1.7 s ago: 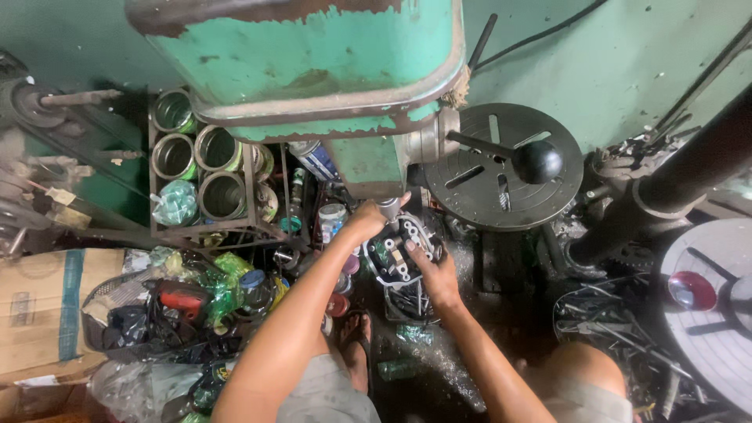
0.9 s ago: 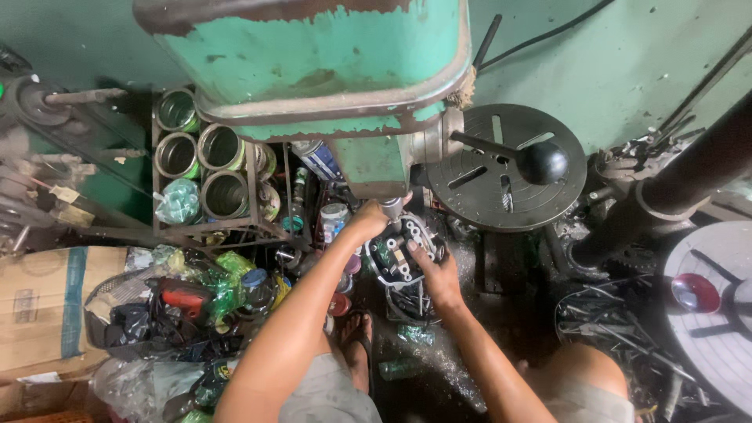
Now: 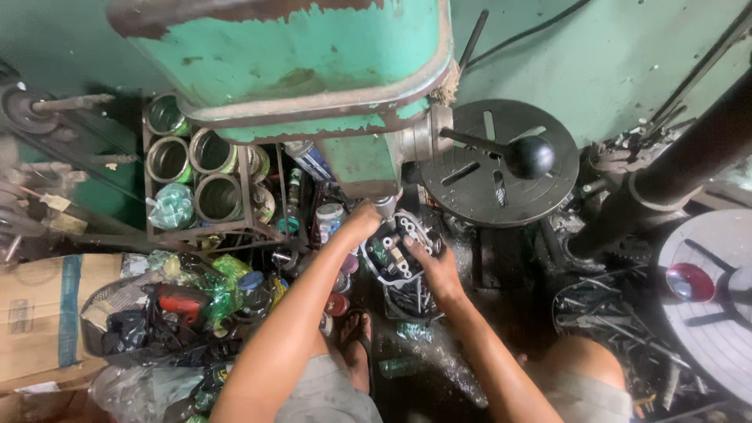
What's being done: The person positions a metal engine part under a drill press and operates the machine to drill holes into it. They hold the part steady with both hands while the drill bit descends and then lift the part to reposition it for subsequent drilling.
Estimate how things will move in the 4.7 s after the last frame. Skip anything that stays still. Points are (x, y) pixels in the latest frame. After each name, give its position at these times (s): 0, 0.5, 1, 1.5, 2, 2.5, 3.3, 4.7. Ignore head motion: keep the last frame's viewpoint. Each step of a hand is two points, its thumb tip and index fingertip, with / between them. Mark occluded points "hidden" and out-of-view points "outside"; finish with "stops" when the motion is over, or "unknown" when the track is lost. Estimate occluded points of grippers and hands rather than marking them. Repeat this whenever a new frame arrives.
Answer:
left hand: (396, 205)/(396, 209) (404, 200)/(400, 201) (414, 202)/(402, 203) (408, 195)/(394, 202) (389, 204)/(399, 201) (413, 196)/(399, 203) stops

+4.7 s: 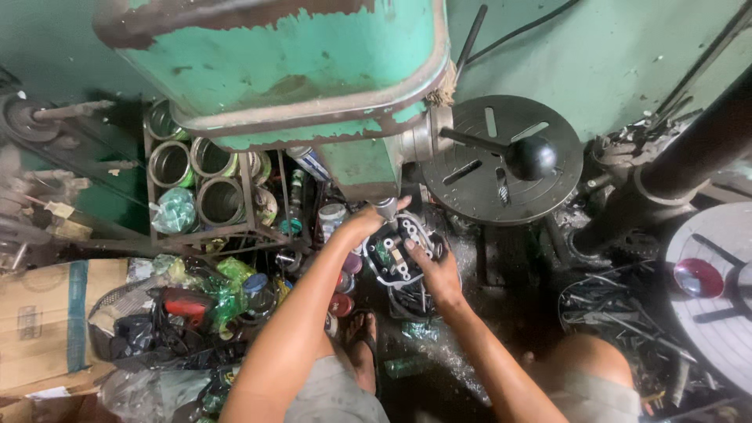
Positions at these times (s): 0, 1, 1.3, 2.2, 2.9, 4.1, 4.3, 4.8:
left hand: (414, 200)/(403, 206) (410, 199)/(403, 204) (409, 198)/(406, 202) (409, 201)/(407, 202) (409, 200)/(402, 204) (399, 205)/(402, 201) (355, 184)/(355, 178) (281, 96)/(277, 83)

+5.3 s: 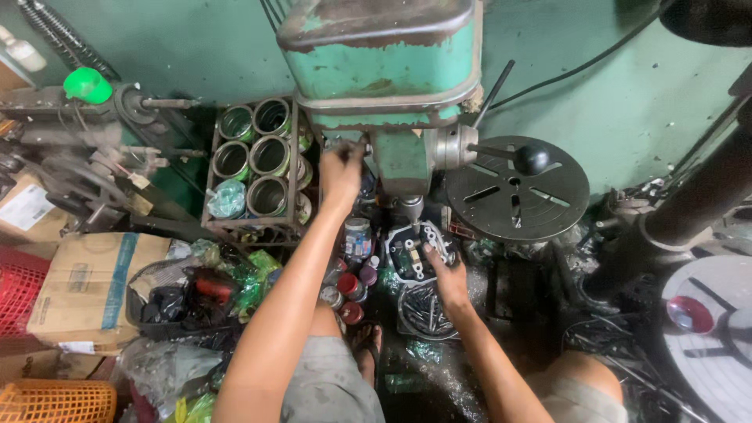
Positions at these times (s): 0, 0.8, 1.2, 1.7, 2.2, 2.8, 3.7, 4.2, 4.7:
long steel wrench: hidden hidden hidden hidden hidden hidden (520, 255) (446, 275) (391, 264)
left hand: (359, 145)/(363, 150) (407, 206)/(405, 223) (412, 215)/(410, 224) (416, 221)/(413, 227) (411, 220)/(409, 227) (350, 97)/(350, 105) (390, 241)/(392, 245) (389, 238)/(396, 239) (390, 245)/(394, 238)
right hand: (420, 248)/(440, 247) (419, 244)/(439, 246) (425, 240)/(445, 245) (425, 242)/(437, 244) (423, 241)/(441, 244) (419, 242)/(436, 247) (572, 234)/(527, 236) (459, 266)/(434, 269) (370, 299)/(369, 286)

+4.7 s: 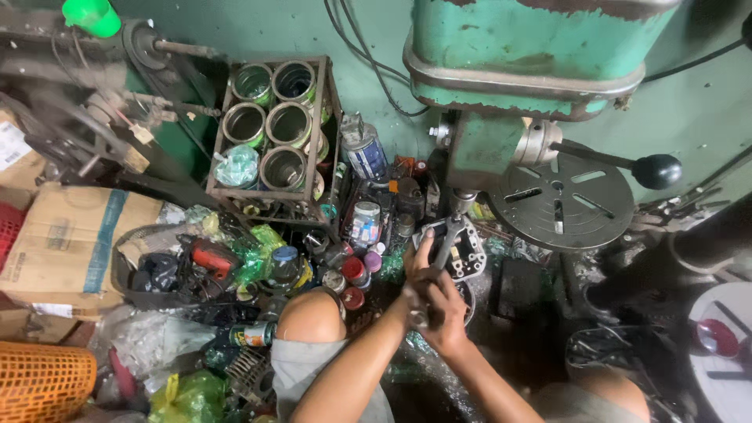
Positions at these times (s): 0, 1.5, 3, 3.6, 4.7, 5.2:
metal engine cylinder head: (456, 249) (449, 270) (456, 254) (464, 249) stops
long steel wrench: (439, 263) hidden (444, 318) (457, 318) (527, 245) (470, 273)
left hand: (431, 240)/(432, 232) (435, 249)/(436, 254) (439, 238)/(440, 250) (441, 229)/(445, 241) (452, 223)/(452, 233) (438, 237)/(450, 237)
right hand: (414, 298)/(413, 284) (466, 265)/(467, 265) (469, 247)/(459, 255) (474, 245)/(478, 257) (575, 239)/(559, 250) (461, 277)/(459, 279)

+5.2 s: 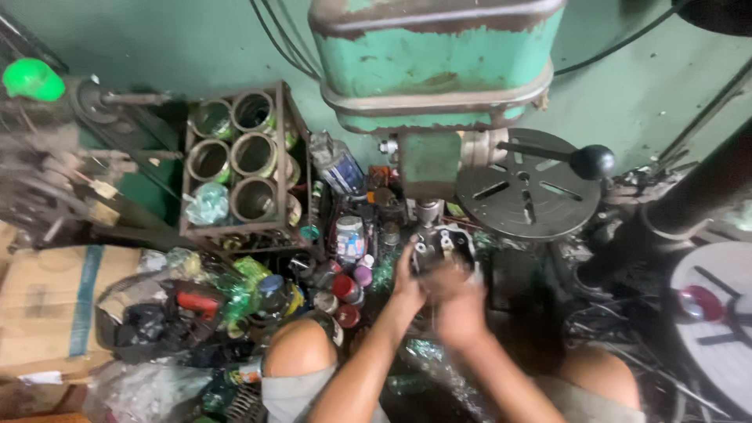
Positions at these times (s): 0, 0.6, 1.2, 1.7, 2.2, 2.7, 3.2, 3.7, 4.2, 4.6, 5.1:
long steel wrench: (442, 282) (522, 269) (534, 261) (528, 264) (527, 266) (507, 255) (470, 316) (482, 251) (472, 260) stops
left hand: (412, 247)/(425, 245) (417, 233)/(423, 242) stops
right hand: (433, 287)/(432, 289) (545, 245)/(521, 260) (559, 236)/(548, 249) (553, 242)/(518, 254) (551, 243)/(517, 254) (526, 231)/(503, 242) (471, 327)/(444, 323) (469, 256)/(475, 267) (456, 257)/(461, 262) (459, 256)/(463, 270) (455, 262)/(463, 273)

